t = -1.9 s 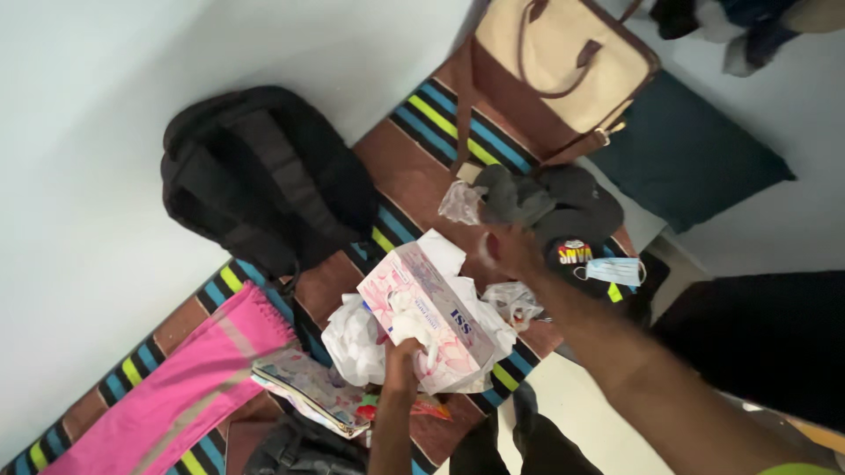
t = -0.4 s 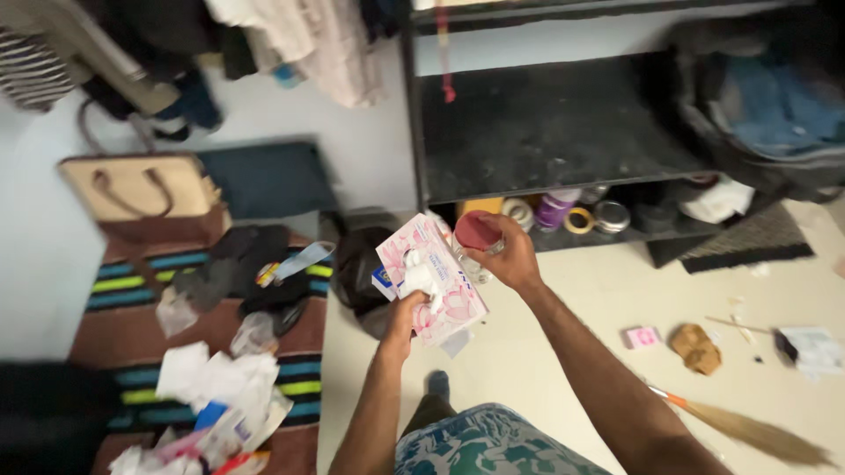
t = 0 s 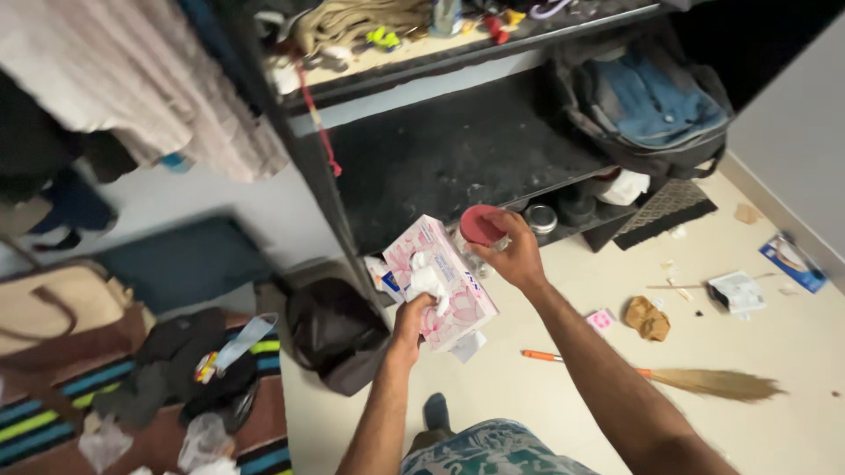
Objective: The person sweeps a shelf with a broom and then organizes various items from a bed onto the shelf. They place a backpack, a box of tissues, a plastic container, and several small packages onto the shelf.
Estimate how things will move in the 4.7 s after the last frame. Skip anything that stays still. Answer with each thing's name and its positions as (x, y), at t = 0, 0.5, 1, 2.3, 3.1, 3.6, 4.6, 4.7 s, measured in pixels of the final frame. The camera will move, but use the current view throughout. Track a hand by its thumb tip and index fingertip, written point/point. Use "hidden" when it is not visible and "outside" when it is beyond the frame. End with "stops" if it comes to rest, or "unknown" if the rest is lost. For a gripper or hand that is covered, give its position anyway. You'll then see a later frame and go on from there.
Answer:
pink tissue box: (438, 282) (438, 228) (434, 204) (448, 184) (438, 119) hidden hidden hidden
clear jar with red lid: (481, 232) (481, 157) (497, 105) hidden hidden hidden hidden hidden
blue and white toothpaste box: (388, 281) (392, 222) (400, 199) (409, 183) (432, 193) (414, 164) (399, 155) (398, 156)
left hand: (432, 299)/(440, 297) (429, 236)/(437, 235) (434, 208)/(442, 209) (455, 180)/(449, 181) (440, 194)/(396, 191) (422, 169)/(383, 184) (391, 158)/(379, 169) (392, 159)/(378, 171)
right hand: (469, 248)/(486, 216) (473, 187)/(490, 158) (473, 136)/(494, 101) (471, 168)/(461, 157) (437, 123)/(440, 114) (448, 168)/(443, 134) (445, 155)/(444, 126) (453, 131)/(464, 109)

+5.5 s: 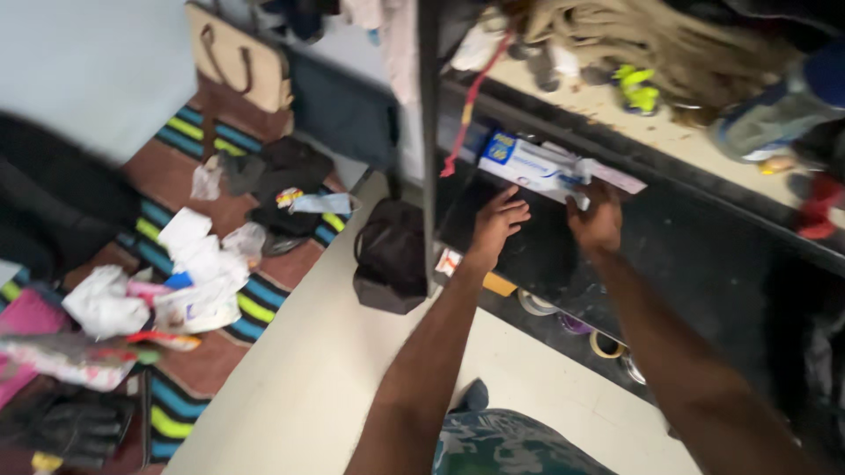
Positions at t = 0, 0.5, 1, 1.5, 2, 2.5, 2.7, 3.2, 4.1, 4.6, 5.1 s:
blue and white toothpaste box: (532, 168) (506, 227) (506, 227) hidden hidden hidden hidden hidden hidden hidden hidden
yellow and red snack pouch: (164, 339) (164, 339) (164, 339) (164, 339) (164, 339) (164, 339) (164, 339) (153, 360) (92, 359) (109, 379) (123, 367)
white wipes packet: (195, 307) (195, 307) (195, 307) (195, 307) (195, 307) (195, 307) (182, 338) (207, 329) (210, 345) (169, 331) (151, 327)
left hand: (522, 210)/(517, 189) (405, 282)/(417, 261) (257, 312)/(234, 292) (197, 356)/(160, 343) (175, 379)/(150, 371) (155, 363)/(126, 353) (146, 353)/(118, 344) (133, 368)/(136, 364) (63, 370)/(57, 365) (89, 377)/(89, 385) (92, 360)/(88, 352)
right hand: (573, 198)/(582, 183) (400, 279)/(401, 273) (302, 312)/(304, 269) (244, 333)/(241, 295) (215, 331)/(206, 308) (188, 325)/(175, 294) (183, 330)/(179, 314) (197, 330)/(189, 306) (197, 344)/(188, 325) (161, 315)/(165, 312) (130, 305)/(137, 306)

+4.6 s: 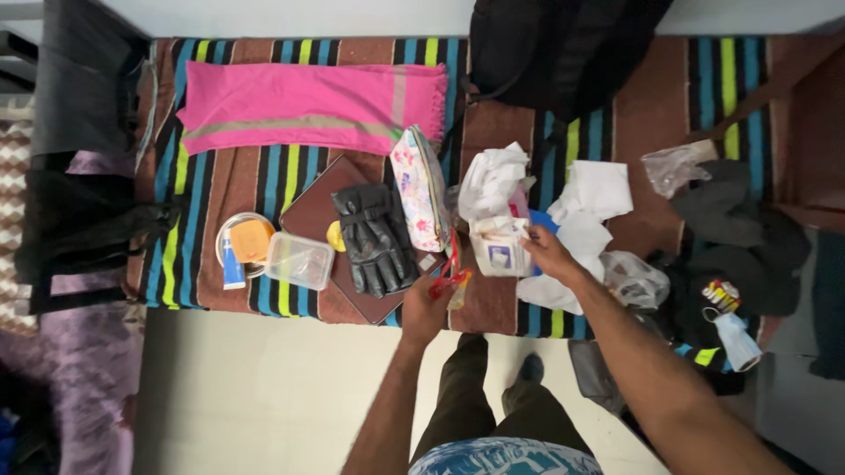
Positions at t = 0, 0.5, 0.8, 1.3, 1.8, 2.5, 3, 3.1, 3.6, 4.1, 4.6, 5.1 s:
yellow and red snack pouch: (453, 286) (482, 309) (475, 326) (467, 349) (458, 328) (445, 323) (468, 309) (467, 313) (439, 312) (430, 312) (462, 346) (545, 464)
white wipes packet: (502, 247) (517, 265) (491, 283) (459, 293) (452, 269) (455, 267) (470, 248) (466, 250) (426, 250) (421, 244) (480, 285) (598, 425)
crumpled white cloth: (492, 182) (492, 182) (492, 182) (489, 194) (618, 236) stops
small pink packet: (519, 207) (519, 207) (519, 207) (519, 207) (519, 207) (530, 211) (503, 275) (498, 287) (471, 296) (463, 292) hidden hidden
small pale green plastic bag: hidden hidden hidden hidden (497, 184) (497, 184) (497, 184) (497, 184) (493, 181) (497, 184) (507, 252) (611, 367)
left hand: (453, 286)/(443, 287) (483, 300)/(475, 268) (478, 306)/(479, 300) (466, 332)/(467, 329) (456, 309)/(452, 293) (450, 307)/(448, 278) (470, 291)/(458, 265) (465, 294)/(448, 267) (431, 290)/(427, 276) (422, 287)/(420, 270) (476, 339)/(476, 297) outside/(585, 442)
right hand: (520, 238)/(520, 231) (537, 243)/(533, 239) (501, 265)/(495, 264) (477, 230)/(489, 206) (561, 230)/(591, 215) (540, 216)/(536, 223) (503, 260)/(482, 257) (496, 261)/(468, 267) (478, 225)/(485, 193) (490, 201)/(493, 194) (527, 262)/(526, 254) (662, 362)/(671, 358)

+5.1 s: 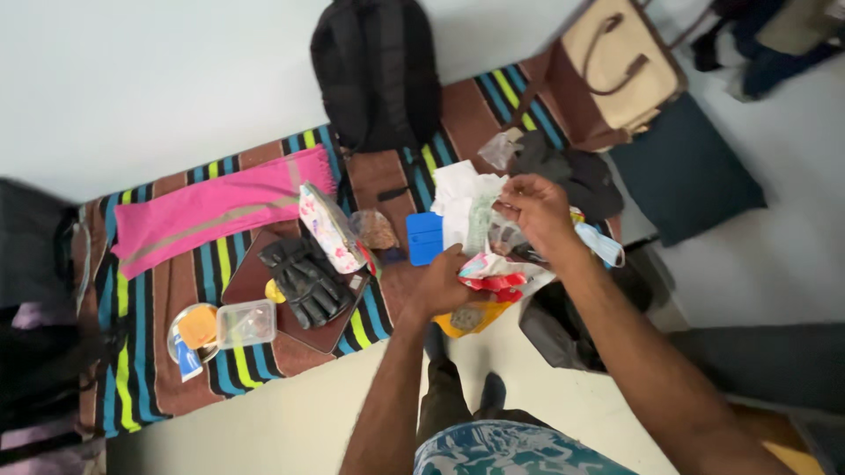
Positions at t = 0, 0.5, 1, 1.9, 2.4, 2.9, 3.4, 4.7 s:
yellow and red snack pouch: (475, 306) (556, 387) (726, 468) outside outside outside outside outside
white wipes packet: (502, 269) (637, 387) outside outside outside outside outside hidden
small pale green plastic bag: (485, 218) (604, 263) (780, 389) outside outside outside outside hidden
left hand: (496, 300)/(487, 268) (561, 361)/(577, 326) (714, 406)/(753, 384) outside outside outside outside outside
right hand: (506, 196)/(508, 189) (606, 305)/(588, 268) (730, 370)/(694, 349) outside outside outside outside outside

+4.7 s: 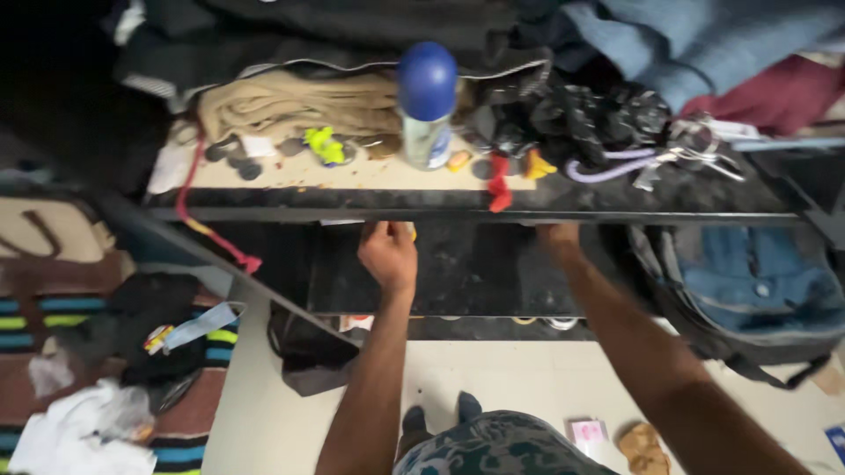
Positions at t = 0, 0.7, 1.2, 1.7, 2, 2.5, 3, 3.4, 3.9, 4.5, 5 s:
yellow and red snack pouch: (411, 232) (297, 270) (287, 279) (268, 288) (263, 328) stops
small pale green plastic bag: hidden (441, 231) (355, 253) (337, 255) (335, 269) (357, 300) stops
left hand: (396, 213)/(394, 212) (302, 259)/(300, 255) (317, 289)/(300, 282) (311, 314)/(277, 285) (298, 351)/(264, 327) outside/(149, 474) outside outside outside outside outside
right hand: (539, 205)/(550, 194) (447, 227)/(448, 219) (346, 275)/(348, 247) (338, 298)/(330, 248) (316, 323)/(306, 300) outside/(198, 470) outside outside outside outside outside

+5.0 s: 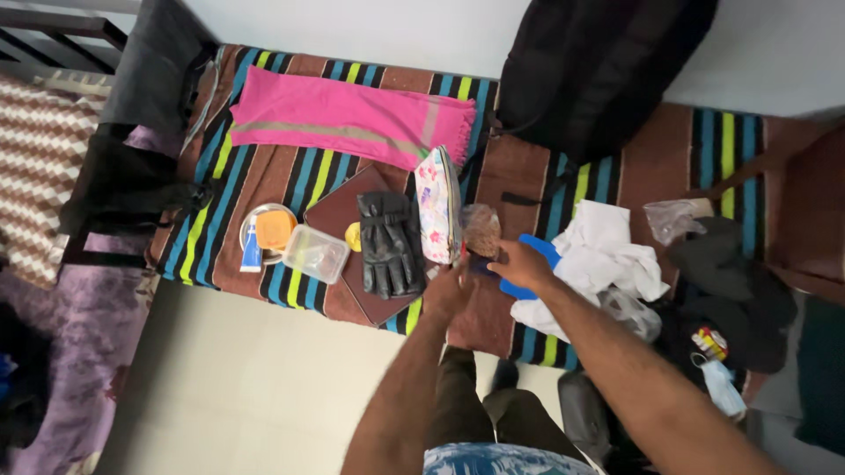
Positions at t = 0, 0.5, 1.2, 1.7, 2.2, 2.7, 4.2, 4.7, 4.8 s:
clear bag of peanuts: (481, 231) (469, 221) (501, 214) (596, 286) (716, 467) outside outside outside outside
small red and green packet: (463, 259) (456, 262) (463, 248) (550, 254) (664, 403) outside outside outside outside
left hand: (474, 283)/(467, 255) (450, 274)/(448, 277) (461, 255)/(465, 230) (537, 279)/(550, 272) (708, 456)/(675, 455) outside outside outside outside
right hand: (491, 268)/(496, 241) (460, 218)/(468, 194) (516, 212)/(518, 212) (633, 292)/(629, 308) outside outside outside outside outside

